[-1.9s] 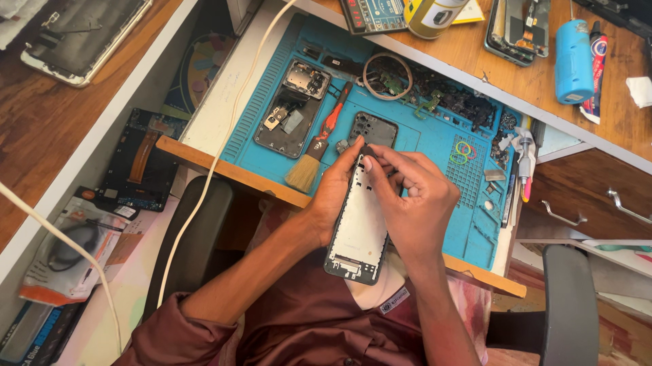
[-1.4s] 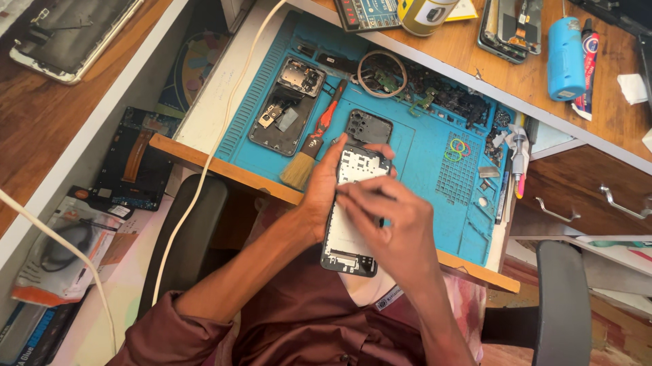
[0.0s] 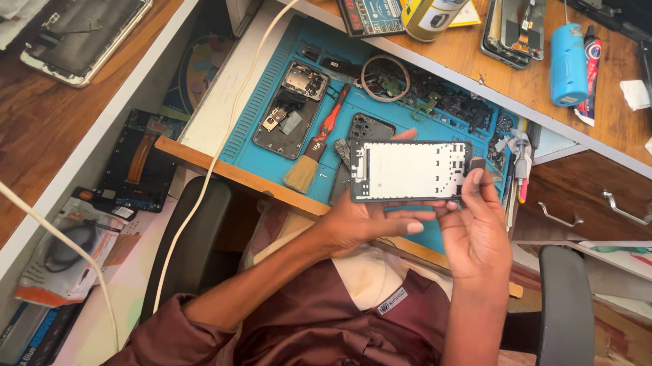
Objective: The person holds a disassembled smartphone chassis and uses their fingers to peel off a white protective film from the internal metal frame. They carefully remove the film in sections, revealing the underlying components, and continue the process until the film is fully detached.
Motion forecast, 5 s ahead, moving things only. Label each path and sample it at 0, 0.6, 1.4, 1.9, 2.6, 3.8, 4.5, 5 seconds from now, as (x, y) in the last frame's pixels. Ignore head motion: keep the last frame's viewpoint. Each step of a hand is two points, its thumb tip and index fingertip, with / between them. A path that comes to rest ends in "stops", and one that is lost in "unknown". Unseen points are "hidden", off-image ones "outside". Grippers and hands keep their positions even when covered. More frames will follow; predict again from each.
smartphone chassis with silver-white plate: (411, 172) (412, 185) (400, 188) (392, 191) (390, 193) (396, 199) stops
small dark scraper blade: (477, 165) (442, 160) (385, 153) (375, 162) (385, 160) (398, 162) (383, 161) (375, 178)
left hand: (416, 227)/(414, 137) (421, 226)/(396, 126) (410, 215)/(402, 149) (406, 221)/(401, 164) (404, 230)/(399, 165) (409, 238)/(400, 172) (405, 231)/(396, 169) (398, 236)/(398, 176)
right hand: (474, 174)/(472, 165) (441, 179)/(450, 164) (389, 165)/(399, 150) (379, 173)/(383, 153) (387, 170)/(396, 152) (400, 175)/(407, 160) (388, 170)/(396, 152) (379, 191)/(380, 175)

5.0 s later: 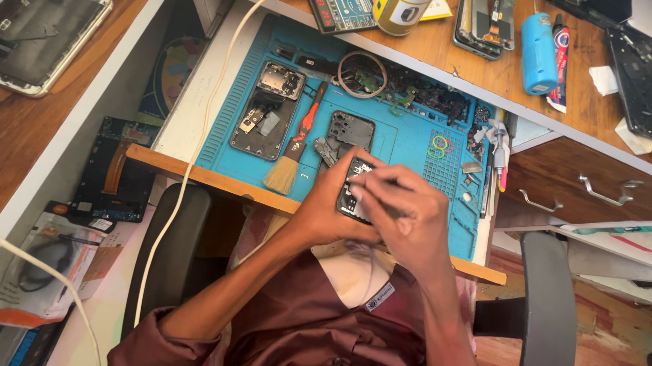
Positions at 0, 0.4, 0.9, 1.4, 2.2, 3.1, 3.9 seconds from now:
smartphone chassis with silver-white plate: (373, 199) (372, 199) (372, 195) (377, 208) (360, 208) (354, 211) (350, 213)
small dark scraper blade: (355, 177) (349, 191) (342, 208) (472, 173) (396, 155) (368, 140) (359, 147)
left hand: (381, 234)/(378, 173) (383, 235)/(380, 170) (384, 227)/(379, 170) (378, 174)/(373, 119) (337, 140)/(399, 139) (339, 140)/(392, 143) (339, 143)/(372, 161)
right hand: (359, 190)/(359, 174) (359, 196)/(359, 180) (354, 211)/(353, 196) (487, 173)/(481, 161) (397, 163)/(402, 143) (373, 153)/(378, 136) (363, 155)/(367, 139)

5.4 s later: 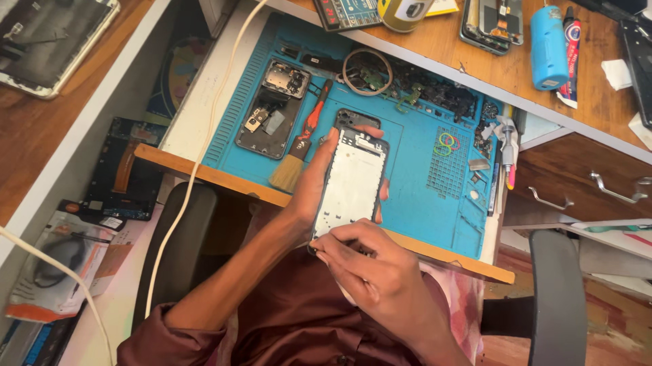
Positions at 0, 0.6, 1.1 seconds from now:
smartphone chassis with silver-white plate: (350, 193) (360, 214) (360, 214)
small dark scraper blade: (313, 248) (372, 151) (374, 150)
left hand: (328, 132)/(377, 142) (351, 141)/(397, 175) (356, 142)/(399, 173)
right hand: (326, 259)/(321, 244) (376, 162)/(382, 142) (378, 162)/(384, 143)

